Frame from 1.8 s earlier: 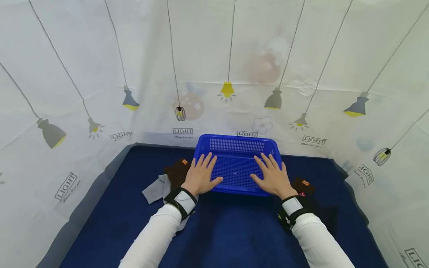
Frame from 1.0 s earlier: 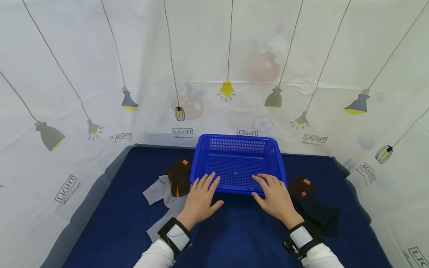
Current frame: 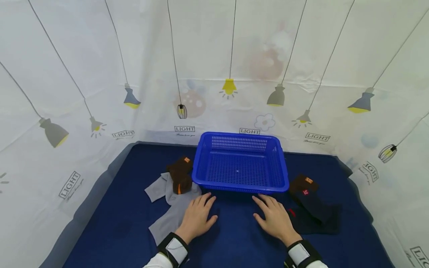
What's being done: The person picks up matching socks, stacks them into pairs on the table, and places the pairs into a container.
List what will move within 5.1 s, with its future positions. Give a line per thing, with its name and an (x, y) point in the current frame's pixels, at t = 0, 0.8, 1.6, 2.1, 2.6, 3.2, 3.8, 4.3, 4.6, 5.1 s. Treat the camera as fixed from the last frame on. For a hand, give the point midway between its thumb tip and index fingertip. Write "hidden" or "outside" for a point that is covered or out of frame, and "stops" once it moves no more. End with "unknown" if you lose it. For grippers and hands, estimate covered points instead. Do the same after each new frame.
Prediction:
light gray sock: (175, 214) (175, 214) (185, 207) (188, 206) (190, 201) (211, 206) (233, 208) (243, 211) (243, 216) (230, 215)
left hand: (216, 202) (194, 203) (187, 211) (185, 212) (185, 205) (206, 205) (228, 208) (238, 211) (234, 209) (214, 212)
right hand: (252, 202) (250, 203) (248, 206) (247, 206) (249, 205) (250, 204) (253, 203) (252, 203) (247, 202) (224, 208)

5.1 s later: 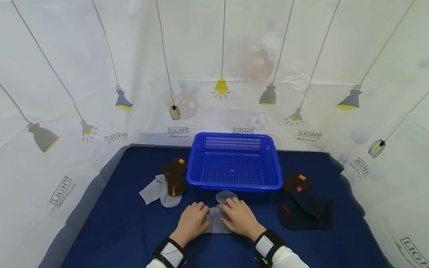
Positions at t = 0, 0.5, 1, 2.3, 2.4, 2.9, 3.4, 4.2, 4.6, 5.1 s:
light gray sock: (219, 220) (219, 220) (226, 205) (205, 207) (208, 208) (223, 212) (233, 215) stops
left hand: (209, 212) (199, 214) (195, 212) (194, 209) (196, 209) (203, 211) (206, 209) (208, 208) (208, 210) (206, 212)
right hand: (220, 208) (209, 216) (211, 217) (212, 194) (217, 197) (238, 203) (259, 206) (250, 211) stops

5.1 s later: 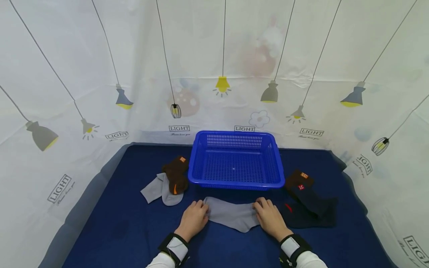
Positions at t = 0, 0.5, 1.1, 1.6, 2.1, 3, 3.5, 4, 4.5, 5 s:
light gray sock: (160, 187) (160, 187) (160, 187) (160, 183) (162, 184) (160, 189) (155, 189) (182, 196) (210, 202) (227, 206)
left hand: (208, 210) (203, 206) (177, 190) (172, 186) (171, 188) (163, 192) (154, 190) (178, 197) (204, 202) (221, 204)
right hand: (253, 206) (251, 205) (243, 205) (243, 205) (241, 206) (244, 206) stops

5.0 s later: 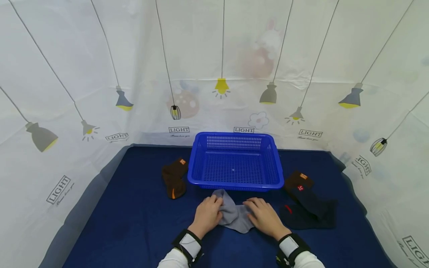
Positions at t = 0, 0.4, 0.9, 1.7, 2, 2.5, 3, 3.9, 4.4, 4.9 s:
left hand: (220, 205) (221, 205) (212, 206) (211, 211) (207, 209) (207, 207) (205, 208) (197, 212) (196, 214) (194, 216)
right hand: (244, 205) (244, 205) (233, 211) (230, 214) (238, 209) (253, 205) (261, 208) (229, 206) (213, 212) (211, 215)

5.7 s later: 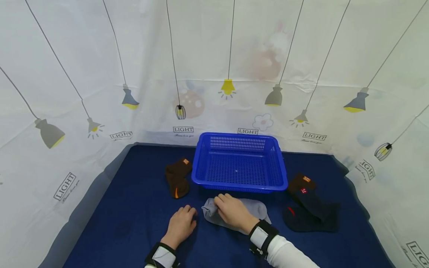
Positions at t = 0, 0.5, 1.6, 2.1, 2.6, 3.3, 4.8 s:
light gray sock: (243, 205) (211, 204) (230, 221) (238, 220) (244, 223) (243, 223) (245, 215)
left hand: (197, 214) (194, 211) (201, 214) (206, 215) (208, 216) (220, 226) (217, 211)
right hand: (216, 203) (207, 187) (246, 208) (264, 215) (275, 220) (261, 226) (262, 214)

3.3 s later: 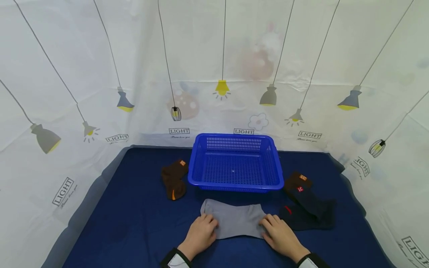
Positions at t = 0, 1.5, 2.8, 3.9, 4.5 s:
light gray sock: (237, 222) (237, 213) (234, 217) (232, 215) (233, 213)
left hand: (217, 226) (213, 211) (209, 219) (209, 202) (206, 207)
right hand: (258, 225) (259, 214) (258, 220) (251, 201) (257, 203)

